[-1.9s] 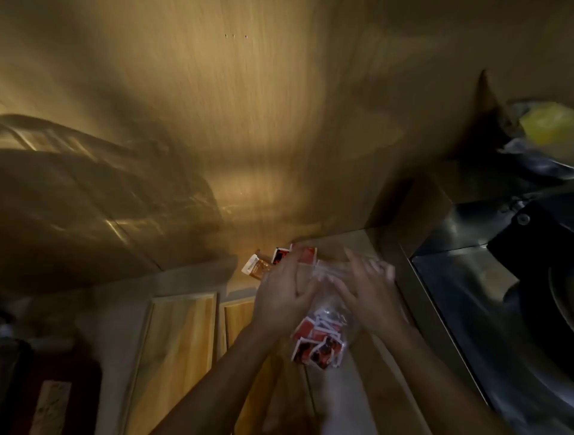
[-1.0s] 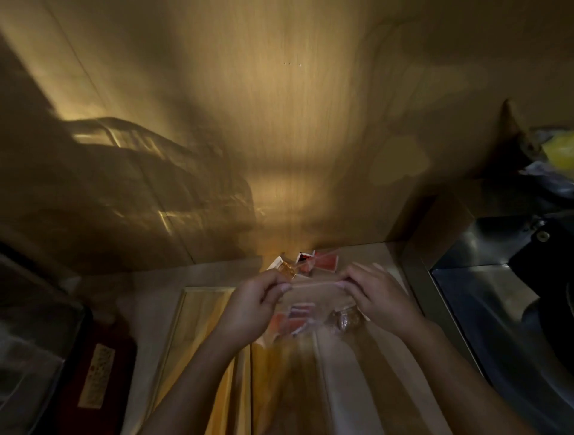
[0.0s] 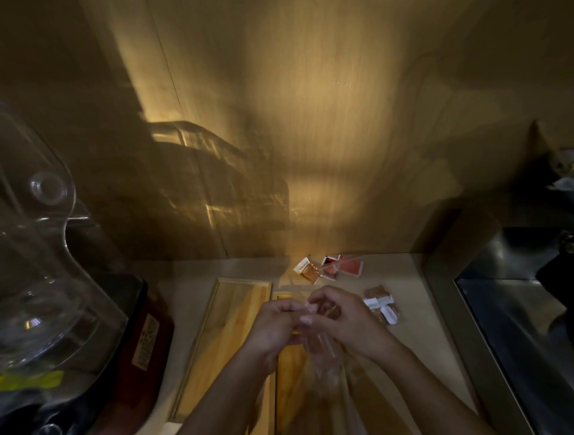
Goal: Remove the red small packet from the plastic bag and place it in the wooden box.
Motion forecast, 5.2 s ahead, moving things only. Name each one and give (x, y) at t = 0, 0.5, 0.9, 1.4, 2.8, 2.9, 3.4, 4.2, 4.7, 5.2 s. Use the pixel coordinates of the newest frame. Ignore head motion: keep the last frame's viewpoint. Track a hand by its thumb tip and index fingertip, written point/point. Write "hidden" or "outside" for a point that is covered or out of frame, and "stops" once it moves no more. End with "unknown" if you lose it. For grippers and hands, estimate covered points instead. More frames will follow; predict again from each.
clear plastic zip bag: (321, 345) (320, 345) (322, 348) (317, 349) (298, 358) (297, 360) (295, 379) (297, 370) (295, 374) (312, 365)
bunch of red sauce packets: (323, 354) (323, 352) (324, 356) (321, 355) (302, 368) (300, 370) (294, 375) (290, 366) (295, 370) (306, 365)
left hand: (316, 307)/(315, 313) (321, 303)/(314, 317) (325, 306)/(322, 322) (333, 318)/(321, 332) (302, 365)/(292, 345) (297, 364)/(288, 344) (281, 368)/(287, 350) (272, 351)/(278, 337) (276, 321)/(272, 312) (292, 369)/(294, 365)
right hand: (301, 317)/(304, 306) (313, 320)/(309, 316) (323, 327)/(324, 337) (325, 335)/(320, 344) (298, 362)/(305, 372) (294, 361)/(302, 378) (297, 364)/(294, 357) (305, 353)/(305, 344) (313, 330)/(326, 353) (342, 340)/(323, 318)

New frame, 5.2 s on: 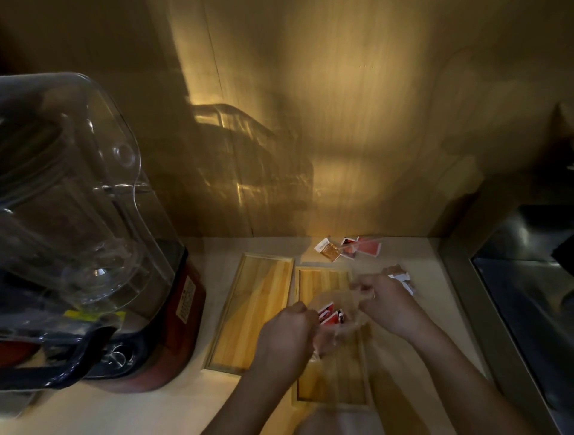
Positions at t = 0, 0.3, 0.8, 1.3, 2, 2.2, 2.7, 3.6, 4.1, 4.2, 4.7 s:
clear plastic zip bag: (334, 321) (336, 326) (334, 340) (330, 325) (331, 329) (330, 330) (330, 327) (332, 311) (338, 312) (338, 313) (338, 318)
bunch of red sauce packets: (328, 321) (330, 341) (333, 368) (335, 364) (333, 360) (331, 353) (327, 326) (329, 312) (330, 316) (330, 317) (318, 339)
left hand: (317, 321)/(317, 320) (308, 314)/(310, 315) (310, 303)/(312, 307) (331, 339)/(305, 291) (309, 363)/(315, 358) (305, 357)/(307, 361) (305, 344)/(304, 353) (304, 302)/(304, 306) (304, 290)/(306, 296) (304, 288)/(306, 293) (305, 279)/(305, 289)
right hand: (361, 302)/(344, 283) (367, 304)/(372, 310) (363, 300)/(367, 306) (341, 318)/(352, 280) (353, 376)/(354, 345) (354, 370)/(356, 354) (344, 364)/(342, 335) (355, 309)/(354, 313) (359, 298)/(358, 299) (360, 298)/(359, 298) (365, 290)/(364, 293)

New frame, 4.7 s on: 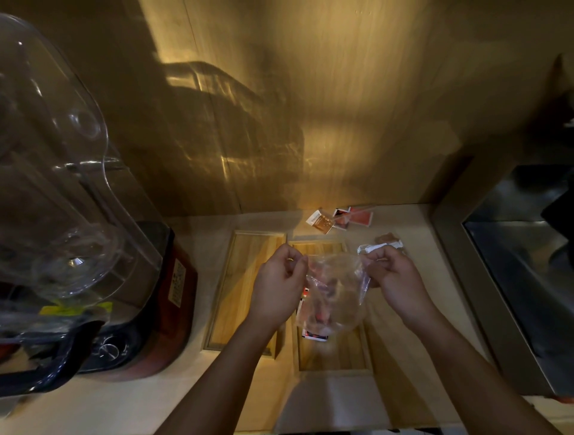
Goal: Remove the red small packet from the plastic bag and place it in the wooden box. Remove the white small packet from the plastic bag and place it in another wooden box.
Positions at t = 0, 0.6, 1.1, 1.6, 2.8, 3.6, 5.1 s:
clear plastic zip bag: (335, 289) (402, 271) (407, 318) (406, 297) stops
clear plastic zip bag: (377, 238) (377, 238) (377, 238) (377, 238) (376, 237) (321, 238) (270, 283)
bunch of white-and-brown packets: (382, 247) (382, 247) (382, 247) (382, 247) (385, 255) (332, 257) (270, 311)
left hand: (304, 254)/(304, 264) (370, 279)/(374, 281) (375, 347)/(378, 349) (370, 302)/(367, 300) (350, 223)/(351, 219) (305, 200)/(311, 215) (282, 265)/(274, 275)
right hand: (364, 261)/(364, 264) (431, 281)/(439, 285) (436, 369)/(435, 368) (438, 320)/(434, 320) (387, 229)/(383, 232) (314, 211)/(327, 225) (273, 260)/(272, 266)

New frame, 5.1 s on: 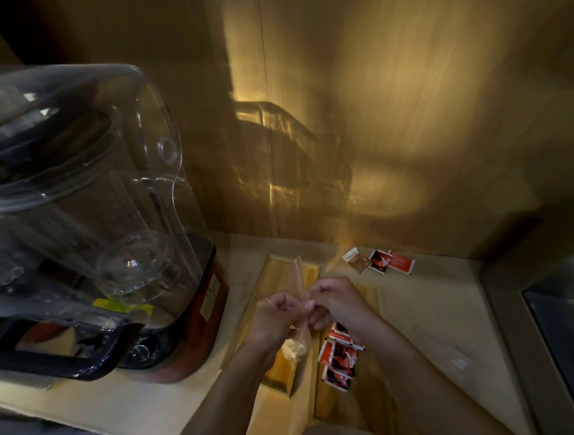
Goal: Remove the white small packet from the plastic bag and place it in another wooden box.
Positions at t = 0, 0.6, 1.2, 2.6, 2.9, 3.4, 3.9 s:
clear plastic zip bag: (299, 318) (292, 328) (295, 336) (288, 327) (288, 328) (284, 335) (286, 340)
left hand: (314, 302)/(304, 311) (299, 323)/(297, 315) (309, 310)/(303, 324) (291, 330)/(286, 342) (292, 336)/(293, 323) (266, 340)/(266, 330) (273, 320)/(270, 327)
right hand: (304, 294)/(303, 301) (287, 319)/(295, 314) (302, 316)/(298, 331) (295, 326)/(310, 331) (286, 329)/(289, 331) (295, 328)/(302, 329) (290, 316)/(299, 324)

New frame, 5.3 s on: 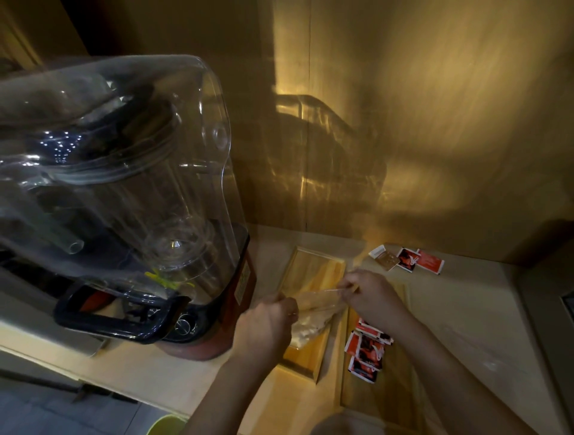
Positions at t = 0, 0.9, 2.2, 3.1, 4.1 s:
clear plastic zip bag: (314, 314) (303, 325) (302, 310) (312, 302) (306, 297)
bunch of white-and-brown packets: (305, 332) (303, 362) (305, 325) (306, 298) (305, 308)
left hand: (297, 306)/(301, 303) (284, 273)/(259, 252) (275, 314)/(279, 321) (279, 289)/(279, 295) (276, 266)/(274, 276)
right hand: (339, 287)/(333, 286) (319, 259)/(325, 263) (330, 327)/(322, 326) (332, 300)/(329, 302) (330, 283)/(328, 283)

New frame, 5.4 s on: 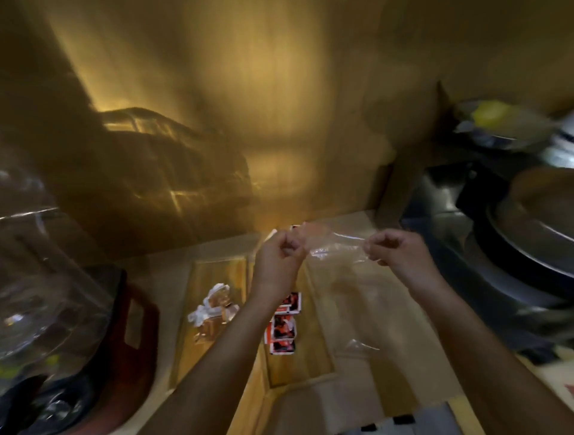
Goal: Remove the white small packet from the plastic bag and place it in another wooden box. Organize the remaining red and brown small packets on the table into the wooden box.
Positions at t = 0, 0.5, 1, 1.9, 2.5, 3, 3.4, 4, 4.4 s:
clear plastic zip bag: (335, 246) (361, 308) (355, 287) stops
brown packet with white edge: (271, 235) (271, 235) (271, 235) (281, 233) (281, 243) (241, 238) (216, 255) (224, 277) (215, 273)
red-and-black sauce packet: (296, 228) (296, 228) (296, 228) (299, 230) (300, 240) (273, 268) (274, 280) stops
left hand: (305, 250)/(299, 252) (344, 322)/(350, 323) (317, 279)/(319, 284) (275, 222)/(270, 219) (278, 235)/(274, 235) (236, 238)/(237, 243) (210, 259)/(214, 259) (216, 276)/(217, 284) (247, 237)/(244, 242)
right hand: (361, 246)/(360, 247) (406, 339)/(405, 339) (391, 278)/(384, 274) (301, 223)/(298, 219) (295, 237)/(295, 230) (273, 261)/(273, 257) (269, 269)/(277, 263) (274, 269)/(278, 253) (276, 273)/(281, 262)

